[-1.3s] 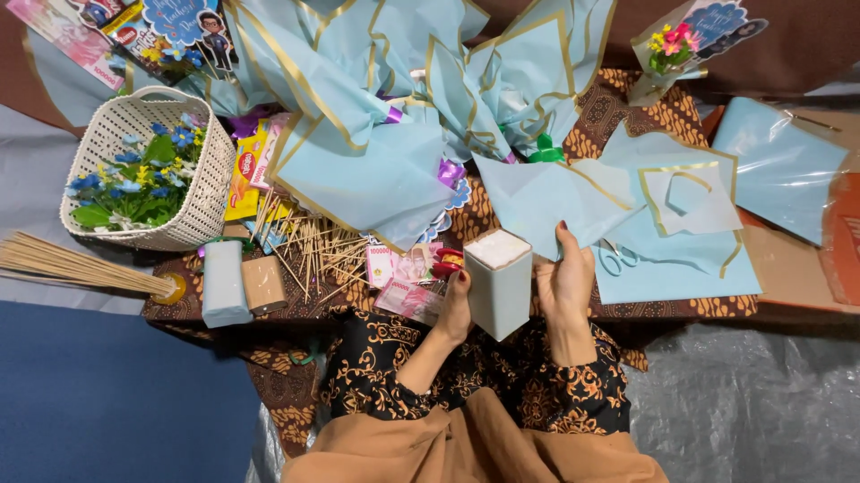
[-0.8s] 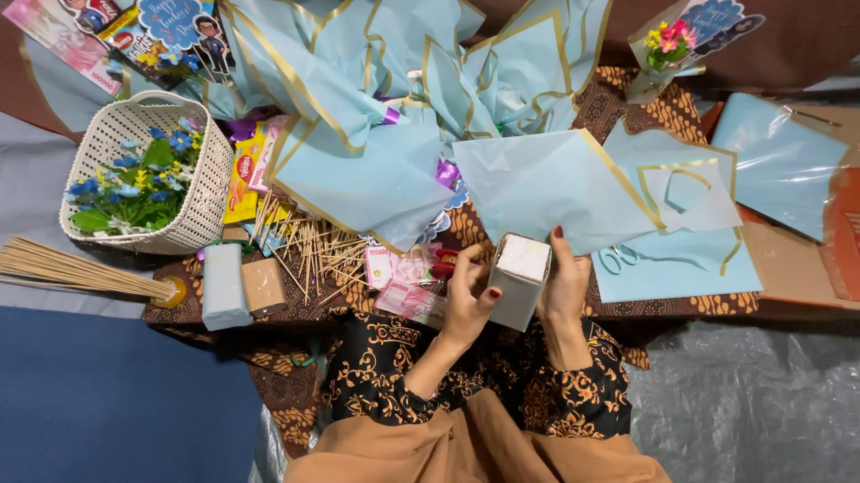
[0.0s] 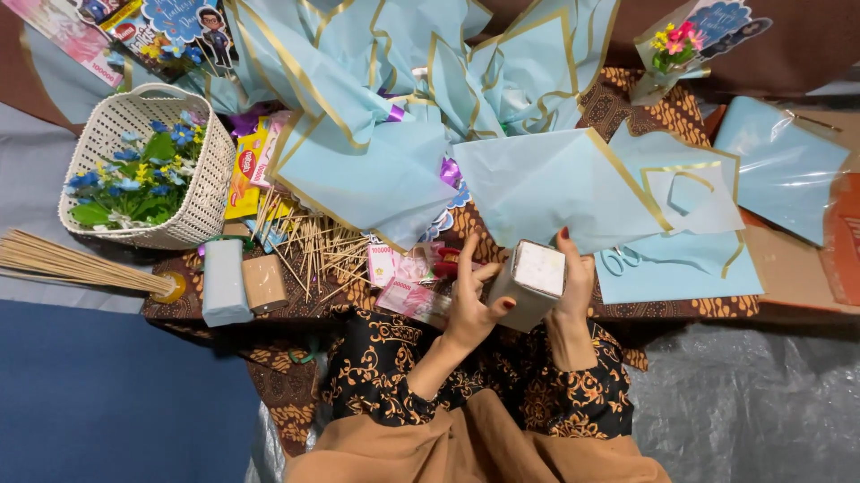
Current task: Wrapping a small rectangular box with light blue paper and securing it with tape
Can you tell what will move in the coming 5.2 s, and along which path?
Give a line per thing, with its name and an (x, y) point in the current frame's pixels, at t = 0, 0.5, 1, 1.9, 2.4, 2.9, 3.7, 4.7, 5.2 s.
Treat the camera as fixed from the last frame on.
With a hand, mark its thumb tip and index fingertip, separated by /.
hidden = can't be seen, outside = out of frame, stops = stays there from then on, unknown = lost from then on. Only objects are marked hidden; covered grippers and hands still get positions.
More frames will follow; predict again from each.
small blue-covered box with white foam top: (528, 284) (523, 278) (520, 277) (527, 280) (507, 263) (496, 258) (488, 258) (491, 276) (487, 287)
light blue wrapping sheet with gold edge: (551, 188) (545, 188) (539, 189) (546, 197) (513, 180) (500, 180) (490, 181) (494, 191) (496, 202)
left hand: (510, 304)/(475, 234) (515, 297)/(474, 233) (514, 294)/(480, 241) (518, 289)/(498, 258) (498, 280)/(482, 250) (488, 269)/(469, 242) (480, 279)/(461, 249) (463, 241)/(466, 235) (463, 243)/(473, 239)
right hand: (564, 234)/(571, 256) (561, 227)/(566, 246) (553, 223)/(549, 226) (571, 232)/(557, 221) (534, 238)/(523, 245) (535, 241)/(511, 258) (501, 266)/(509, 242) (512, 290)/(512, 262) (573, 276)/(525, 228)

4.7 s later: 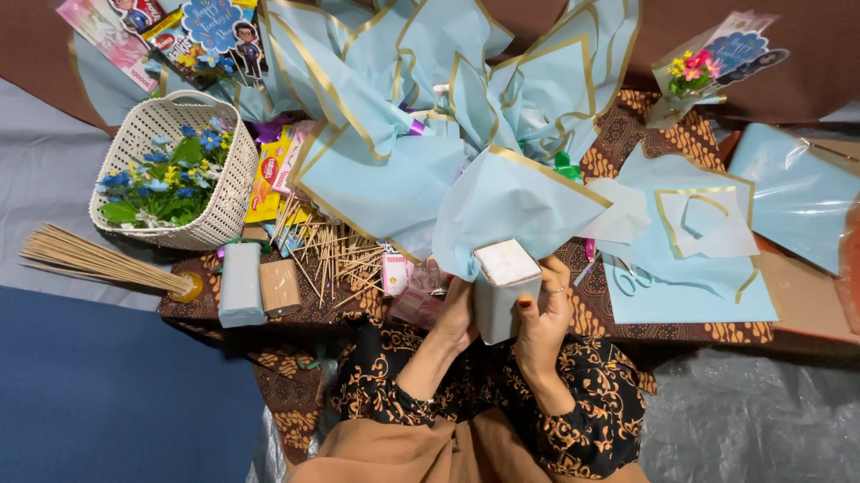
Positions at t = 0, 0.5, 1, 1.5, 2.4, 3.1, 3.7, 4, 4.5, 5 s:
small blue-covered box with white foam top: (505, 288) (501, 299) (521, 339) (510, 329) (466, 285) (472, 279) (467, 285) (460, 280) (456, 288) (461, 282)
light blue wrapping sheet with gold edge: (511, 205) (512, 216) (544, 259) (528, 244) (454, 206) (463, 198) (465, 200) (452, 204) (431, 213) (440, 203)
left hand: (479, 252)/(481, 247) (479, 255)/(488, 252) (482, 286)/(500, 283) (473, 279)/(500, 278) (438, 265)/(444, 263) (437, 264)/(455, 256) (429, 286)/(458, 263) (424, 288)/(455, 266) (421, 287)/(457, 273) (427, 285)/(464, 275)
right hand: (526, 302)/(526, 275) (588, 290)/(540, 242) (556, 237)/(556, 236) (595, 184)/(572, 182) (453, 295)/(472, 251) (462, 293)/(487, 250) (456, 311)/(488, 263) (447, 313)/(485, 261) (441, 319)/(484, 270) (445, 310)/(491, 262)

